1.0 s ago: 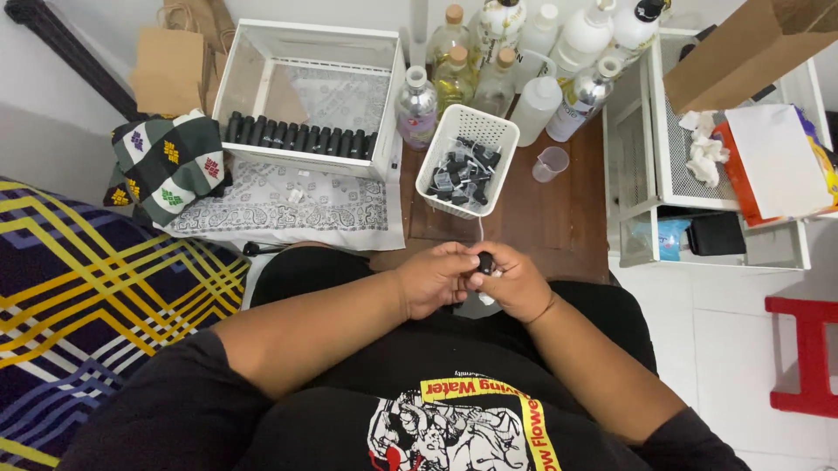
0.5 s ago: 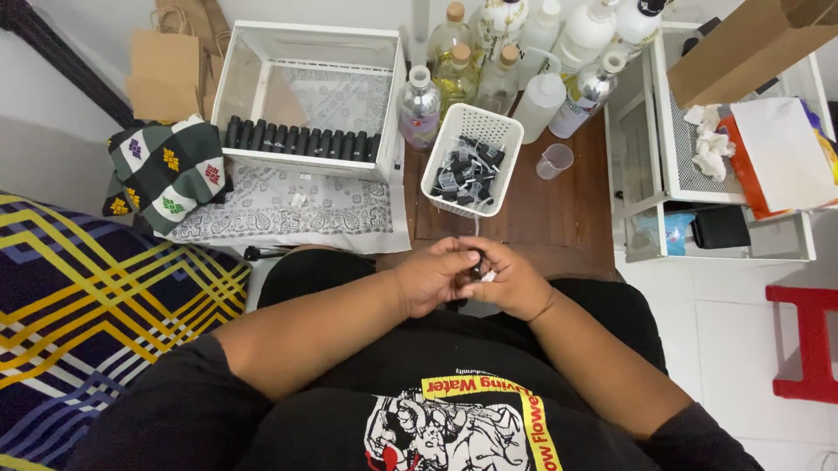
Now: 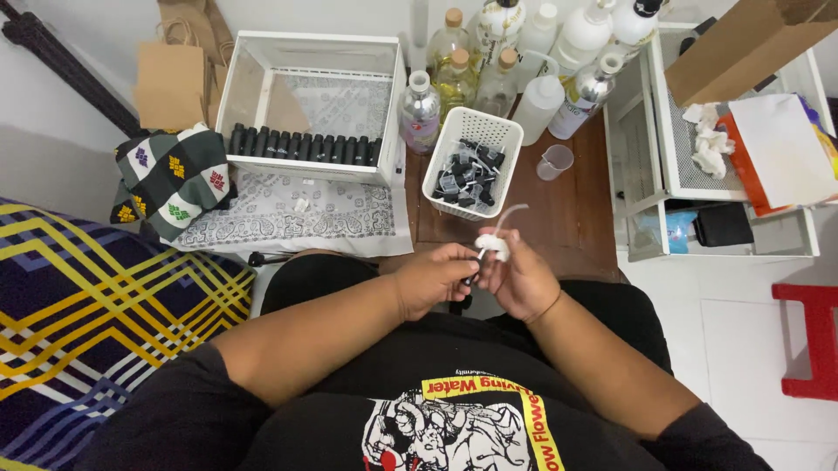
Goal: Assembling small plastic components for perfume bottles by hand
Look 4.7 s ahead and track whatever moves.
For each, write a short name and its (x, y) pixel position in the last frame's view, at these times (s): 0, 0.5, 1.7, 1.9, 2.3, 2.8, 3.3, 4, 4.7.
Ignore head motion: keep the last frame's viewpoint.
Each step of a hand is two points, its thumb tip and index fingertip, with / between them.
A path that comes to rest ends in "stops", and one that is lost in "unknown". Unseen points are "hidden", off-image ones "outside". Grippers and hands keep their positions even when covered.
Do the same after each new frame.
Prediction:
black spray pump head: (470, 275) (460, 271) (453, 266) (467, 270) (474, 264) (466, 254) (470, 254) (453, 244) (472, 252)
thin translucent dip tube: (501, 218) (513, 244) (485, 225) (498, 226) (513, 226) (498, 235) (546, 195) hidden hidden
small white tissue wad: (492, 246) (481, 260) (512, 234) (476, 251) (490, 255) (514, 229) (569, 193) (525, 204) (482, 245)
left hand: (477, 266)/(478, 261) (471, 260)/(468, 263) (467, 250)/(465, 250) (482, 257)/(475, 259) (487, 263)/(480, 261) (478, 249)/(474, 251) (475, 252)/(471, 254) (460, 232)/(460, 232) (478, 252)/(470, 248)
right hand: (510, 229)/(484, 231) (475, 267)/(463, 252) (511, 232)/(504, 220) (471, 251)/(461, 250) (491, 240)/(485, 242) (512, 221)/(507, 223) (564, 187)/(556, 200) (522, 201)/(514, 193) (485, 244)/(478, 238)

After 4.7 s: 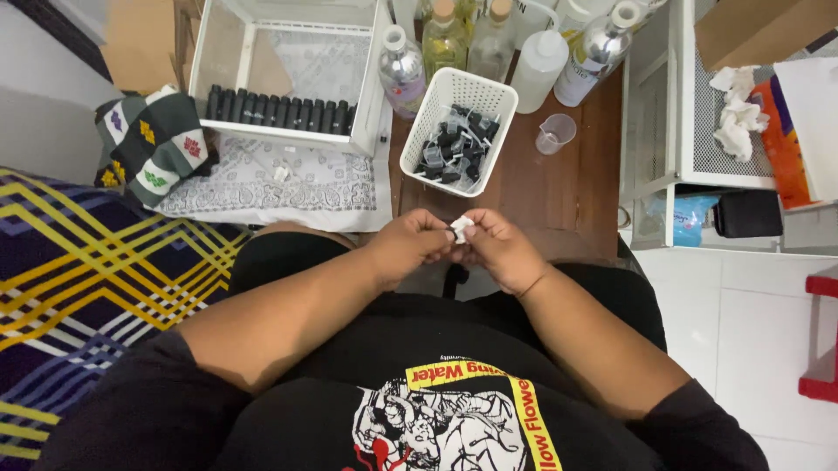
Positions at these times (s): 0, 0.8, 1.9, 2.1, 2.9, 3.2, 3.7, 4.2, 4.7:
black spray pump head: (448, 237) (466, 236) (436, 165) (441, 162) hidden hidden hidden hidden hidden
small white tissue wad: (462, 229) (481, 233) (478, 221) (483, 217) hidden hidden (525, 235) (508, 232) (508, 235)
white plastic basket of spray pumps: (458, 133) (458, 133) (458, 133) (458, 133) (459, 171) (459, 206) (450, 180) (262, 35) (284, 49)
left hand: (453, 238)/(447, 232) (474, 230)/(467, 230) (448, 164)/(442, 162) (441, 165)/(440, 155) (427, 199)/(413, 193) (416, 218)/(407, 213) (381, 202)/(385, 171) (203, 93)/(206, 69) (232, 72)/(229, 71)
right hand: (466, 229)/(459, 221) (479, 228)/(474, 230) (478, 216)/(473, 224) (483, 211)/(479, 217) (497, 200)/(497, 210) (509, 196)/(513, 207) (524, 203)/(520, 215) (498, 212)/(507, 224) (495, 217)/(503, 231)

